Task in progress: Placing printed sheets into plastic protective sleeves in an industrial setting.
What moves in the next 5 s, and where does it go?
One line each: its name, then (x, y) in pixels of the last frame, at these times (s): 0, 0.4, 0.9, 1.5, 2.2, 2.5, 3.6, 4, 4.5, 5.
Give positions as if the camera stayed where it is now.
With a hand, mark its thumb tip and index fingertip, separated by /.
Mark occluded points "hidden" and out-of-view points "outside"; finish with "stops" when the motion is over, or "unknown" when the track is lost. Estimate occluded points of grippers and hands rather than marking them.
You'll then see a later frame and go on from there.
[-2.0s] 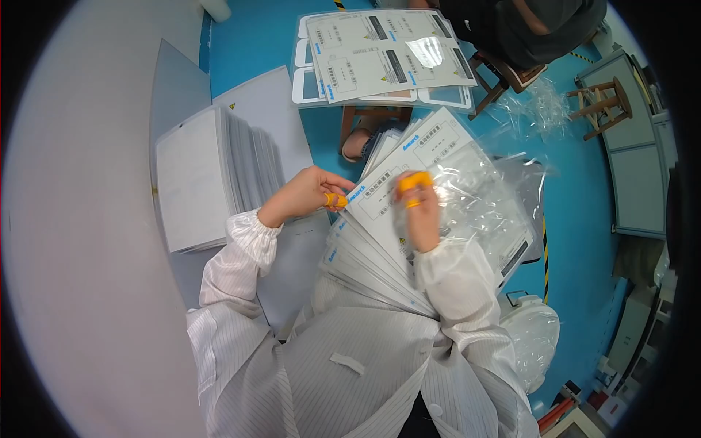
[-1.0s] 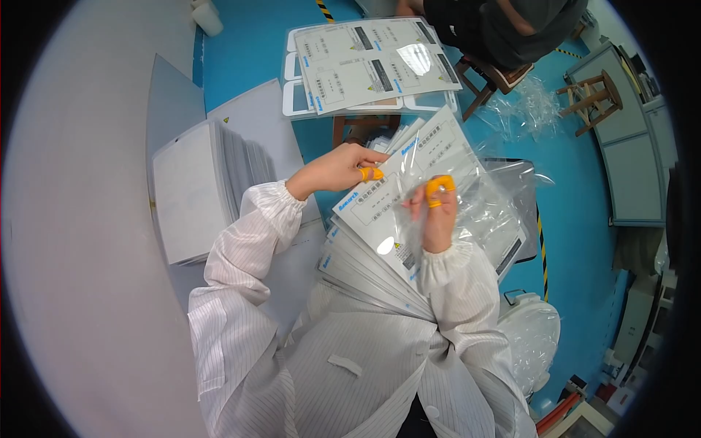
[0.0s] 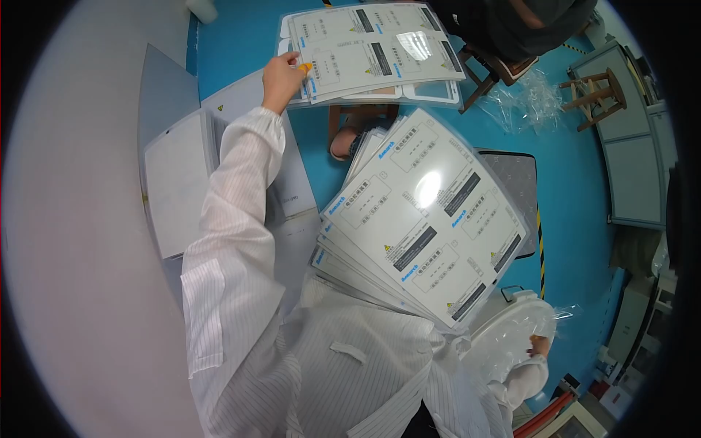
printed label sheet: (430, 218) (433, 217) (433, 213) (434, 212) (430, 207) (428, 205) (370, 45) stops
clear plastic film bunch: hidden hidden hidden hidden (423, 199) (439, 193) (503, 221) (476, 236) (481, 236) (483, 226)
left hand: (302, 68)/(300, 61) (329, 200)/(330, 198) (331, 203)/(333, 204) (322, 203)/(335, 197) (353, 185)/(369, 175) (368, 165)/(380, 157) (337, 187)/(338, 183) (337, 192)/(339, 193) (338, 190)/(342, 188) (330, 194)/(340, 187)
right hand: (535, 333)/(534, 335) (542, 223)/(543, 212) (341, 225)/(355, 212) (347, 220)/(351, 214) (445, 188)/(436, 190) (479, 191)/(467, 196) (445, 221)/(452, 206) (325, 228)/(350, 208) (351, 211)/(369, 198) (416, 185)/(413, 179)

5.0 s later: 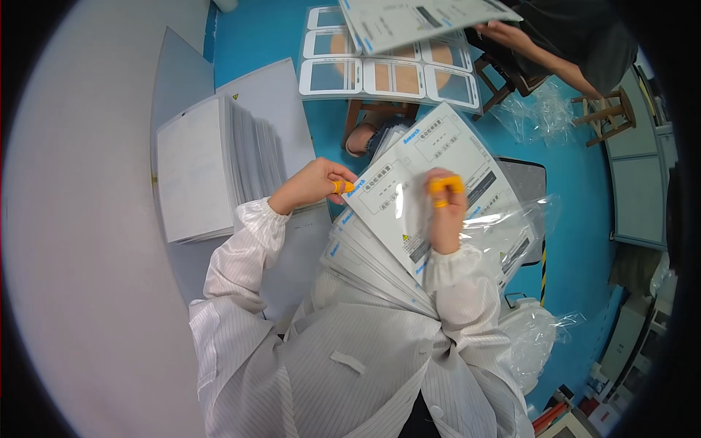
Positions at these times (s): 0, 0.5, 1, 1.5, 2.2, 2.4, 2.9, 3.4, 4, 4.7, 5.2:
printed label sheet: (444, 200) (446, 193) (443, 109) (399, 51) (400, 51) (400, 51) (400, 51) (400, 51) (400, 51) hidden hidden
printed label sheet: hidden hidden (440, 224) (440, 224) (441, 222) (439, 215) (444, 214) (445, 215) (443, 210) (436, 80) (406, 50)
clear plastic film bunch: (498, 228) (501, 223) (568, 196) (545, 304) (493, 230) (485, 222) (475, 222) (477, 218) (492, 221) (581, 259) (554, 277)
left hand: (350, 187)/(359, 181) (388, 162)/(408, 144) (340, 81)/(348, 72) (319, 56)/(320, 49) (339, 216)/(347, 209) (339, 207)/(347, 200) (344, 202)/(351, 201) (347, 201)/(354, 191) (364, 190)/(380, 178) (334, 62)/(338, 55) (333, 73)/(328, 62)
right hand: (437, 184)/(434, 178) (460, 179)/(454, 172) (598, 278)/(600, 288) (617, 337)/(612, 335) (413, 210)/(412, 198) (373, 208)/(380, 195) (347, 226)/(362, 208) (365, 221)/(370, 215) (480, 194)/(472, 193) (603, 324)/(600, 323) (622, 324)/(627, 295)

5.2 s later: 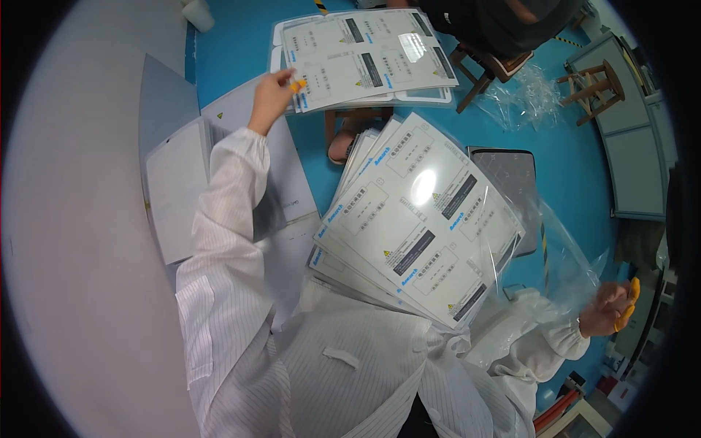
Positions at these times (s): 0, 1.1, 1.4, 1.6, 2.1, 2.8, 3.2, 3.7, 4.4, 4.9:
printed label sheet: (428, 220) (426, 221) (426, 220) (426, 220) (425, 220) (430, 211) (402, 135) (363, 50) stops
printed label sheet: hidden hidden hidden hidden hidden hidden (416, 245) (416, 245) (399, 233) (398, 233)
clear plastic film bunch: (548, 268) (464, 212) (465, 212) (464, 214) (463, 212) (480, 217) (537, 211) (564, 284) (492, 225) (475, 225)
left hand: (300, 86)/(295, 75) (324, 215)/(326, 214) (322, 216)/(327, 215) (323, 216)/(327, 216) (325, 209)/(328, 194) (353, 190)/(369, 177) (309, 107)/(318, 100) (293, 67)/(298, 63) (315, 230)/(316, 228) (311, 237)/(318, 231)
right hand: (626, 311)/(629, 280) (335, 234)/(344, 222) (341, 227)/(355, 213) (338, 233)/(349, 219) (346, 230)/(349, 221) (449, 191)/(438, 193) (594, 261)/(597, 251) (624, 332)/(630, 313) (390, 244)/(390, 227) (336, 246)/(346, 231)

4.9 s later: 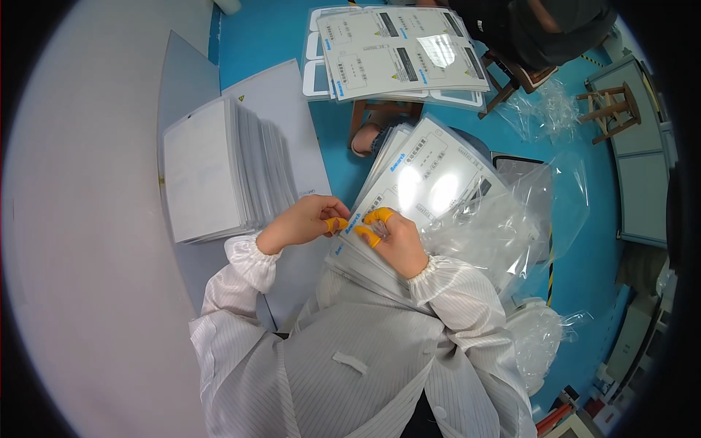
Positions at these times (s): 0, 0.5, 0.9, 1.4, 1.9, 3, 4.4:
printed label sheet: (444, 223) (439, 219) (439, 219) (440, 220) (441, 219) (441, 214) (409, 47)
clear plastic film bunch: (498, 228) (491, 226) (491, 226) (490, 227) (490, 225) (502, 227) (525, 344)
left hand: (336, 225)/(343, 220) (339, 228)/(358, 214) (336, 238)/(364, 210) (339, 235)/(362, 209) (338, 233)/(360, 209) (344, 220)/(358, 205) (335, 50)/(336, 48)
right hand: (362, 235)/(373, 222) (356, 239)/(370, 222) (355, 242)/(372, 219) (357, 237)/(370, 218) (370, 225)/(372, 215) (457, 206)/(445, 199) (518, 333)/(521, 329)

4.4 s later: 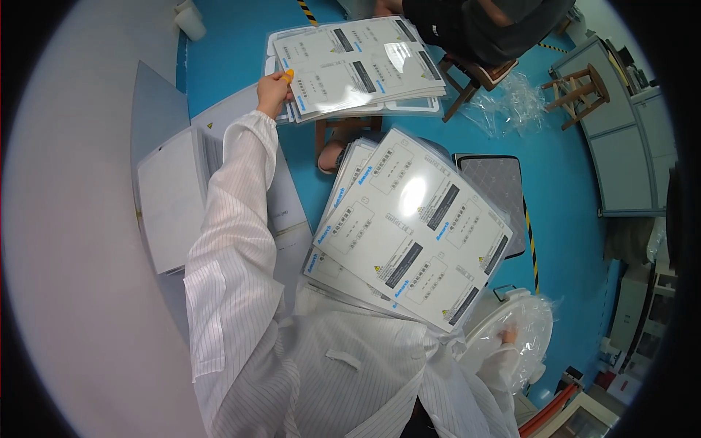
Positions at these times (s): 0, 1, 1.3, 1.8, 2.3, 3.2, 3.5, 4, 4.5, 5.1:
printed label sheet: (417, 230) (418, 232) (415, 227) (416, 227) (416, 228) (389, 120) (344, 41) (356, 61) stops
clear plastic film bunch: hidden hidden hidden hidden (343, 239) (546, 184) (576, 220) (522, 298) (432, 256) (421, 254)
left hand: (289, 74)/(291, 71) (308, 237)/(316, 226) (311, 241)/(321, 231) (308, 243)/(322, 230) (311, 238)/(322, 221) (281, 130)/(287, 116) (265, 91)/(266, 78) (287, 111)/(281, 106) (319, 231)/(324, 223) (318, 228)/(325, 222)
right hand: (510, 324)/(513, 320) (500, 304)/(493, 304) (346, 268)/(353, 250) (328, 257)/(334, 242) (353, 245)/(354, 240) (598, 258)/(596, 261) (615, 299)/(608, 305) (609, 292)/(610, 275) (334, 251)/(346, 235) (327, 253)/(336, 242)

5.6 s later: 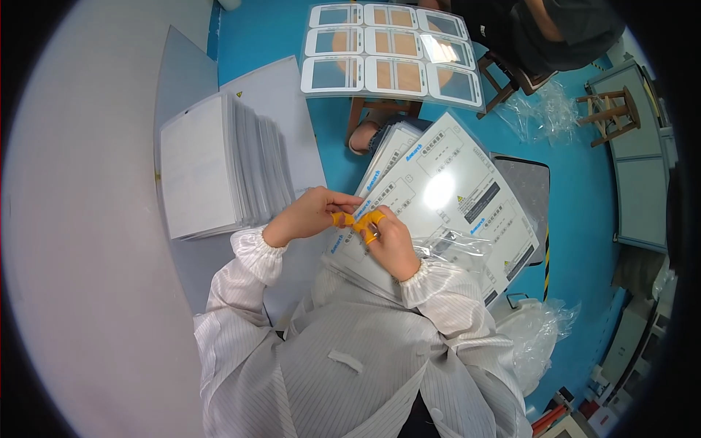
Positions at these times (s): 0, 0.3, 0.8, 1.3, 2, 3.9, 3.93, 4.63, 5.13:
printed label sheet: (448, 217) (445, 205) (447, 206) (411, 30) (399, 48) stops
printed label sheet: hidden hidden hidden (438, 233) (437, 234) (445, 215) stops
stack of printed label sheets: (371, 272) (371, 272) (371, 272) (371, 272) (426, 256) (373, 263) stops
clear plastic film bunch: (453, 250) (460, 218) (490, 204) (576, 325) (534, 333) (527, 350) stops
left hand: (347, 216)/(361, 203) (338, 216)/(354, 195) (369, 156)/(378, 146) (316, 41)/(320, 37) (337, 263)/(348, 228) (335, 234)/(337, 223) (334, 231)/(337, 221) (344, 187)/(348, 181) (349, 190)/(352, 187)
right hand: (366, 230)/(370, 224) (475, 190)/(466, 186) (510, 201)/(501, 203) (582, 358)/(588, 361) (569, 328)/(571, 328) (424, 204)/(419, 190) (416, 203)/(411, 190) (407, 201)/(402, 189) (351, 212)/(365, 192)

